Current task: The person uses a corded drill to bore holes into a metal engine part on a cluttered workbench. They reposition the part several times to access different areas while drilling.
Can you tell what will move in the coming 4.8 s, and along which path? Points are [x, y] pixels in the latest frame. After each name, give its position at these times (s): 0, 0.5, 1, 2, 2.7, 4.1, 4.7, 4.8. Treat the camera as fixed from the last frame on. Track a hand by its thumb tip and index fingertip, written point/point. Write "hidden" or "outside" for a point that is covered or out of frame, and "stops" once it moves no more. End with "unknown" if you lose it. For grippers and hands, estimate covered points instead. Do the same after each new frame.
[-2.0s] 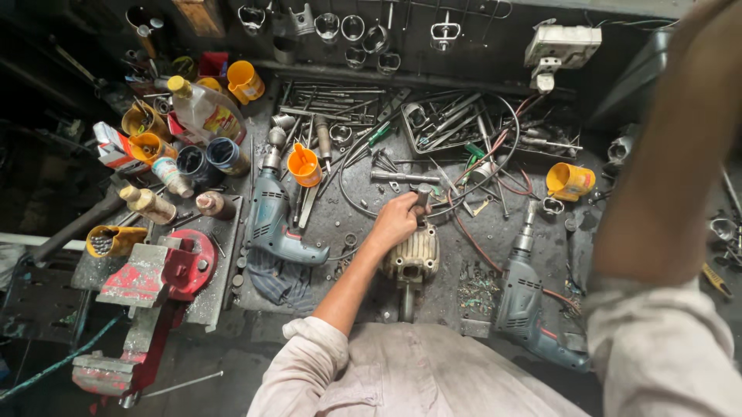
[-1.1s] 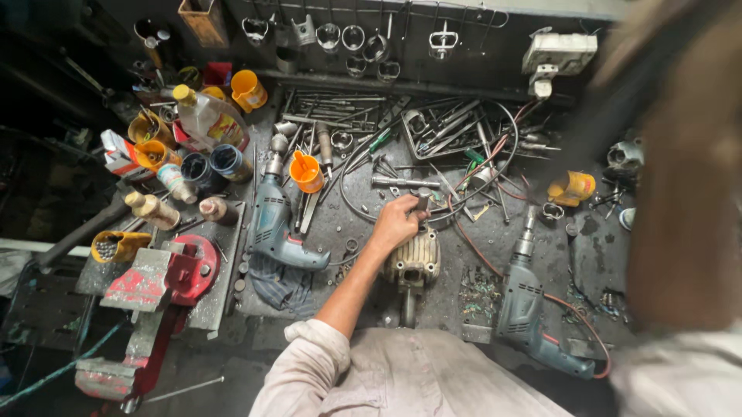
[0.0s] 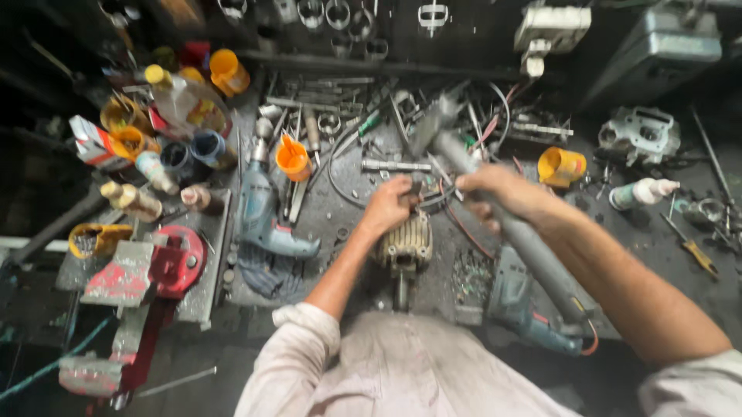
long-handled metal hammer: [493, 203] [569, 76] [580, 53] [468, 99] [423, 198] [393, 249] [440, 266] [446, 270]
slim steel punch: [415, 189] [414, 174] [404, 170] [389, 183] [379, 197] [364, 219] [302, 177] [296, 183]
left hand: [419, 199]/[418, 189] [420, 182]/[416, 170] [398, 174]/[406, 171] [392, 194]/[381, 186] [371, 203]/[380, 197] [353, 225]/[363, 223] [296, 181]/[293, 170] [293, 183]/[282, 167]
right hand: [461, 181]/[470, 190] [548, 42]/[555, 49] [556, 52]/[548, 61] [440, 117]/[450, 122] [395, 192]/[407, 195] [370, 249]/[373, 244] [421, 260]/[430, 250] [427, 263]/[440, 253]

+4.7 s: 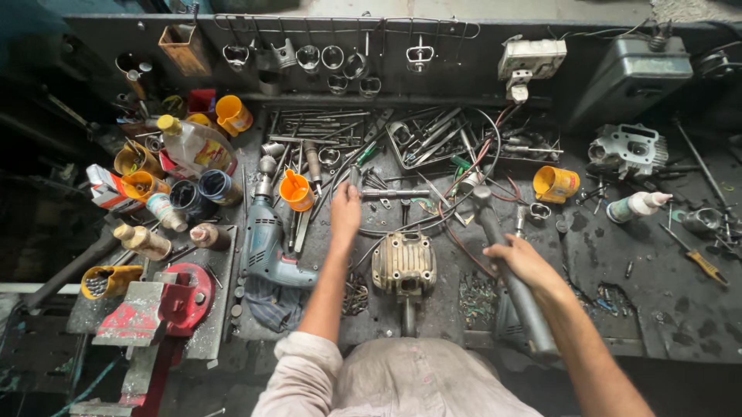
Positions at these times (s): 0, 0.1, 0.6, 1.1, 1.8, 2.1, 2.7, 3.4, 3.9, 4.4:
long-handled metal hammer: [503, 257] [506, 263] [474, 254] [463, 253] [455, 268] stops
slim steel punch: [352, 180] [345, 187] [324, 191] stops
engine cylinder head with flanged pipe: [403, 265] [403, 265] [397, 267] [394, 254] [378, 288] [354, 290] [360, 307] [364, 303] [377, 297] [389, 286]
left hand: [357, 178]/[353, 168] [353, 182]/[340, 167] [405, 323]/[422, 314] [397, 304]/[411, 299] [322, 276]/[317, 260] [282, 303]/[285, 295] [291, 314]/[302, 311] [291, 310]/[303, 309] [257, 306]/[279, 300] [307, 277]/[319, 270]
right hand: [487, 251]/[491, 242] [488, 256]/[497, 248] [473, 271]/[486, 255] [457, 265]/[458, 255] [457, 268]/[456, 260] [420, 265]/[419, 257] [383, 267]/[389, 254] [391, 224]/[388, 216] [399, 272]/[393, 269] [414, 272]/[412, 263]

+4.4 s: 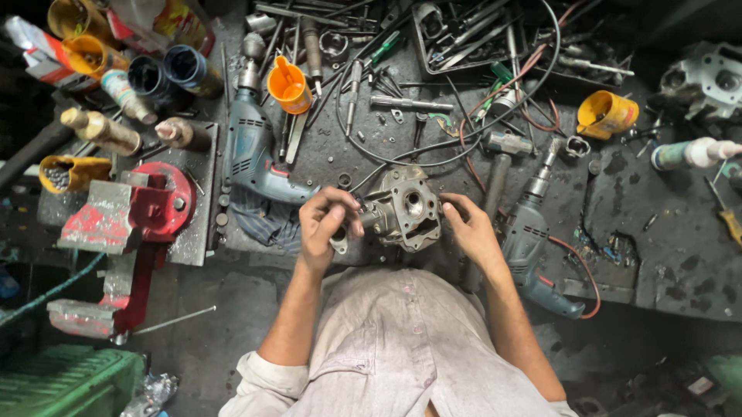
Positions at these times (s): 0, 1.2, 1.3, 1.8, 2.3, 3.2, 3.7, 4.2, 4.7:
engine cylinder head with flanged pipe: [405, 211] [396, 183] [396, 193] [394, 212] [394, 211] [404, 209] [408, 205] stops
dark gray drill with red cord: [524, 240] [530, 248] [549, 254] [610, 309] [542, 270] [536, 252] [517, 208] [545, 212] [521, 240]
left hand: [334, 209]/[346, 200] [383, 163]/[396, 136] [381, 170]/[397, 149] [387, 193]/[394, 176] [394, 195]/[400, 174] [400, 194]/[404, 172] stops
right hand: [445, 207]/[443, 196] [511, 294]/[567, 256] [533, 295]/[586, 259] [658, 375]/[609, 340] [582, 313]/[569, 293] [575, 280]/[565, 255] [540, 253]/[535, 184] [597, 224]/[582, 209] [550, 287]/[541, 214]

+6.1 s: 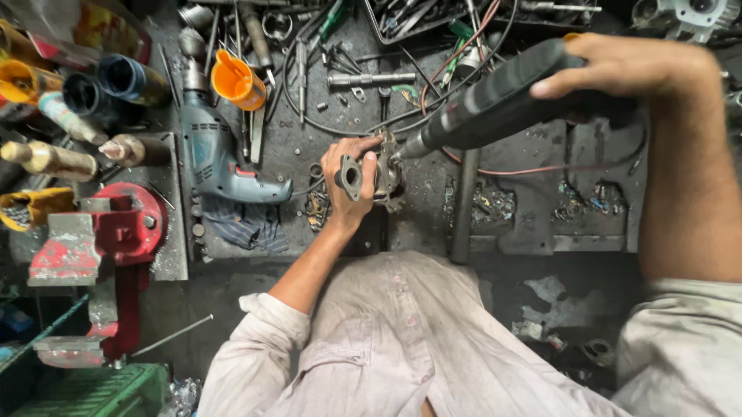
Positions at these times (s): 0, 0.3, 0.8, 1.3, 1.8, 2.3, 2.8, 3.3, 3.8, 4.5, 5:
engine cylinder head with flanged pipe: [381, 174] [376, 176] [378, 177] [373, 175] [377, 172] [374, 168] [376, 168] [375, 165] [376, 163] [370, 164] [366, 161]
dark gray drill with red cord: [499, 102] [471, 199] [528, 133] [472, 194] [519, 157] [468, 172] [520, 159] [485, 184] [507, 110] [479, 216] [505, 218]
left hand: [374, 156]/[378, 140] [369, 161]/[374, 146] [371, 160]/[376, 145] [364, 159]/[371, 144] [368, 156]/[373, 142] [362, 153]/[370, 138] [367, 151]/[373, 139] [365, 145]/[373, 136] [365, 140]/[372, 131] [354, 140]/[363, 130] [345, 143]/[355, 135]
right hand: [538, 101]/[539, 97] [521, 250]/[509, 165] [576, 111]/[560, 135] [506, 242]/[502, 155] [571, 149]/[551, 159] [499, 219]/[496, 137] [556, 177]/[534, 145] [512, 229]/[496, 144] [544, 105]/[536, 109] [504, 265]/[500, 188] [539, 255]/[520, 237]

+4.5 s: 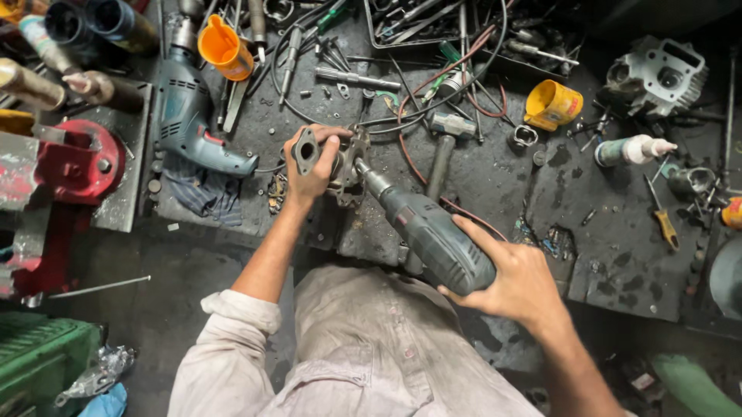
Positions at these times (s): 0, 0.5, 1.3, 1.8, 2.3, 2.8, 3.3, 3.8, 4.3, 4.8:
engine cylinder head with flanged pipe: [344, 166] [342, 162] [353, 186] [350, 190] [362, 217] [350, 194] [350, 199] [352, 197] [351, 188] [356, 185]
dark gray drill with red cord: [432, 237] [462, 247] [487, 285] [458, 236] [276, 176] [344, 295] [423, 298] [438, 327] [469, 313] [457, 297]
left hand: [333, 139]/[344, 132] [324, 141]/[337, 135] [292, 170]/[294, 143] [252, 169]/[277, 182] [243, 169]/[267, 173] [246, 174]/[261, 187] [254, 180]/[256, 201] [253, 196]/[261, 204] [278, 184]/[296, 176] [342, 145]/[348, 147]
right hand: [445, 289]/[457, 215] [484, 288]/[473, 268] [514, 336]/[515, 294] [493, 286]/[476, 210] [281, 232]/[334, 164] [355, 384]/[359, 269] [427, 355]/[450, 281] [456, 384]/[455, 349] [493, 377]/[479, 335] [480, 346]/[472, 312]

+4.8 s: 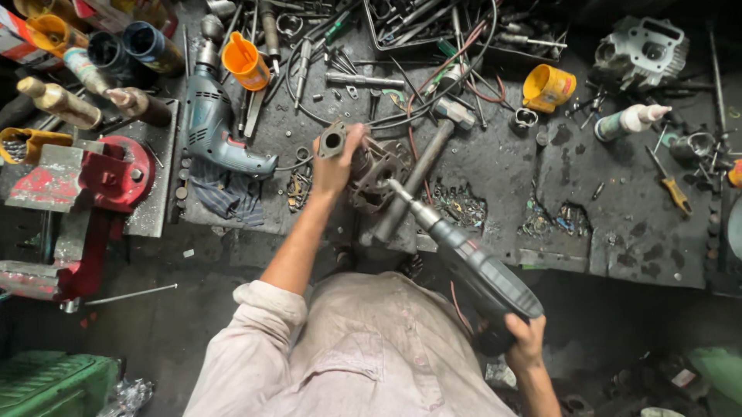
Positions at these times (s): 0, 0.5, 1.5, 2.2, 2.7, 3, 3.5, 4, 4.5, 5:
dark gray drill with red cord: [481, 276] [480, 267] [476, 280] stops
left hand: [360, 134]/[365, 136] [363, 155]/[375, 152] [361, 159]/[373, 153] [361, 157]/[373, 151] [361, 157]/[373, 154] [361, 158]/[372, 155] [362, 157]/[372, 154] [360, 158]/[371, 155] [359, 157]/[369, 155] [355, 167]/[362, 158]
right hand: [511, 318]/[498, 291] [525, 286]/[480, 301] [509, 310]/[472, 304] [501, 316]/[471, 308] [500, 323]/[470, 313] [504, 322]/[468, 313] [507, 321]/[469, 317] [504, 323]/[468, 321] [501, 319]/[464, 319] [502, 318]/[463, 315]

